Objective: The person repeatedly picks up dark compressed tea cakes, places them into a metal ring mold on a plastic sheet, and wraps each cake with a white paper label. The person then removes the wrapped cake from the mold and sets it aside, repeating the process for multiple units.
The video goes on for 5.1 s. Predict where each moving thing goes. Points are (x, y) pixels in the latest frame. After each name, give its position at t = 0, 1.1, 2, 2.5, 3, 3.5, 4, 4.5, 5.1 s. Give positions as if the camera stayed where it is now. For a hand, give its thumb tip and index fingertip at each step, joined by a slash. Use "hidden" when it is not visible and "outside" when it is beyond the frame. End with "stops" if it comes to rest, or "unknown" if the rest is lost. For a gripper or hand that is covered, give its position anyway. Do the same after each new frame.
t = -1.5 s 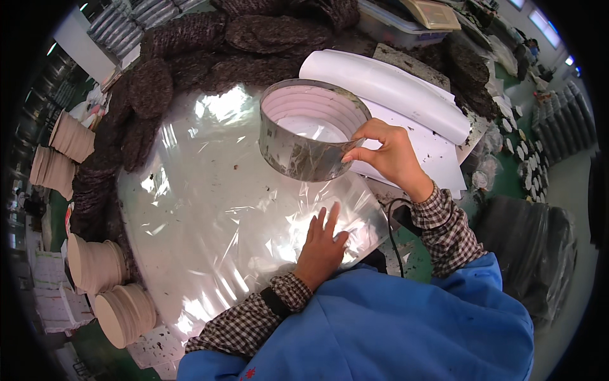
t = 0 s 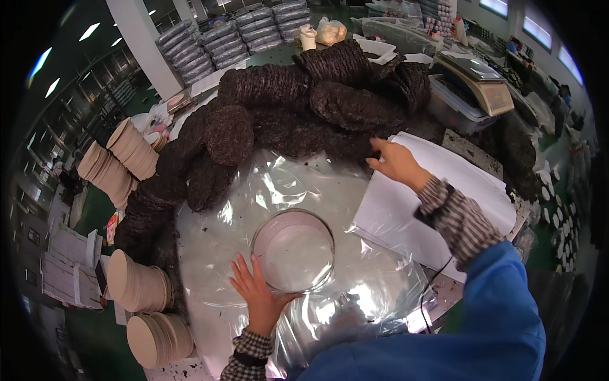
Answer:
clear plastic wrapping sheet: (295, 248) (293, 261) (303, 251) (305, 257) (307, 248) stops
dark round tea cake: (357, 107) (369, 147) (308, 240) (304, 239) (307, 241) (307, 241) (307, 241) (307, 241) hidden
dark round tea cake: hidden (343, 106) (343, 106) (343, 106) (343, 106) (373, 87) (289, 201) (237, 216) (286, 231)
dark round tea cake: (328, 141) (328, 141) (328, 141) (328, 141) (328, 141) (328, 141) (328, 141) (295, 139) (291, 194)
left hand: (298, 292)/(260, 258) (128, 341)/(119, 332) (296, 262)/(289, 221) (360, 306)/(357, 305) (239, 187)/(240, 178) (237, 216)/(238, 208) (276, 202)/(264, 191) (225, 234)/(222, 227) (267, 216)/(264, 208)
right hand: (372, 167)/(370, 143) (379, 144)/(367, 135) (324, 236)/(319, 223) (331, 253)/(287, 244) (299, 218)/(284, 191) (388, 99)/(389, 97) (309, 193)/(320, 158) (326, 151)/(308, 138) (303, 170)/(296, 172)

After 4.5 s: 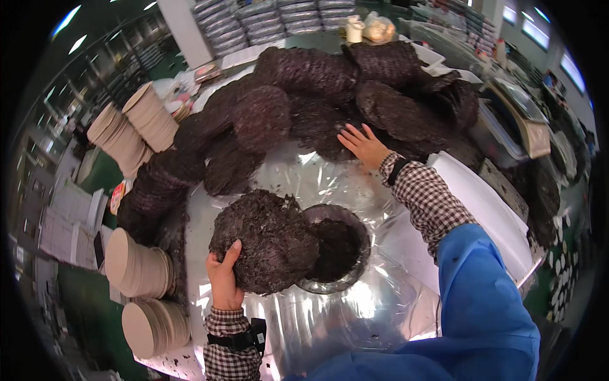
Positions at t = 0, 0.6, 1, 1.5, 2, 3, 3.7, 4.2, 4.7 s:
clear plastic wrapping sheet: (328, 262) (328, 262) (328, 262) (328, 262) (328, 262) (340, 256) (328, 236) (323, 216) (329, 222)
dark round tea cake: (264, 241) (332, 281) (325, 277) (322, 274) (316, 272) hidden hidden hidden hidden
dark round tea cake: (325, 135) (325, 210) (321, 238) (322, 245) (318, 241) (332, 245) (352, 252) stops
left hand: (239, 240)/(235, 229) (293, 231)/(289, 218) (294, 223)/(283, 216) (328, 250)/(325, 244) (335, 244)/(327, 229) (356, 263)/(362, 236) (278, 262)/(284, 235) (356, 262)/(333, 234) (353, 271)/(353, 259)
right hand: (357, 154)/(340, 137) (344, 186)/(332, 183) (340, 228)/(352, 181) (345, 240)/(338, 218) (340, 255)/(330, 237) (444, 252)/(438, 240) (321, 265)/(322, 235) (336, 270)/(334, 256) (337, 282)/(335, 247)

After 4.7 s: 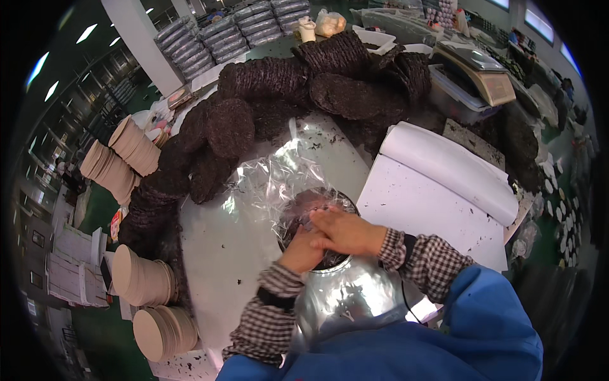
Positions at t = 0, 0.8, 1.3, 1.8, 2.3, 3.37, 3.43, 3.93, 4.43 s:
clear plastic wrapping sheet: (300, 205) (305, 227) (319, 211) (344, 206) (363, 206) (323, 208) (328, 205) stops
white label backing sheet: (450, 169) (450, 169) (450, 169) (450, 166) (452, 166) (428, 156) (436, 156) (432, 157) (448, 163)
white printed sticker label: hidden hidden hidden hidden (412, 144) (412, 144) (412, 144) (411, 146) (490, 96)
left hand: (330, 245)/(329, 234) (307, 230)/(306, 216) (337, 230)/(319, 204) (329, 229)/(321, 208) (326, 230)/(331, 207) (337, 227)/(330, 203) (339, 225)/(330, 204) (339, 226)/(330, 207) (341, 222)/(326, 202)
right hand: (313, 254)/(307, 224) (338, 236)/(329, 228) (322, 204)/(312, 176) (485, 209)/(498, 184) (429, 169)/(430, 152) (431, 127)/(428, 133) (450, 114)/(446, 121) (430, 128)/(431, 130) (501, 90)/(492, 89)

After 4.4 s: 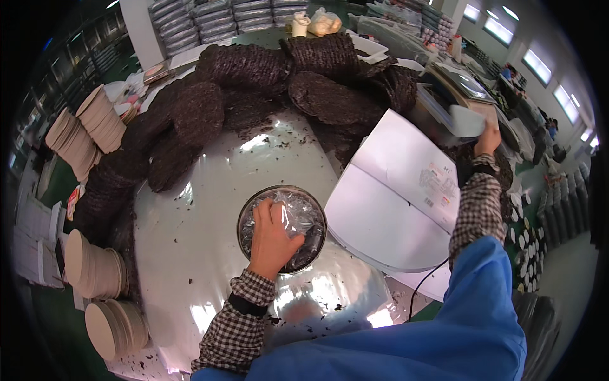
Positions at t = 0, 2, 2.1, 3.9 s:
metal ring mold: (282, 229) (263, 236) (264, 234) (318, 250)
clear plastic wrapping sheet: hidden (340, 316) (346, 301) (257, 258)
left hand: (296, 233)/(282, 212) (328, 303)/(328, 306) (334, 312)/(334, 312) (221, 243)/(227, 235)
right hand: (479, 117)/(469, 115) (302, 264)/(292, 249) (301, 261)/(300, 248) (336, 295)/(331, 282)

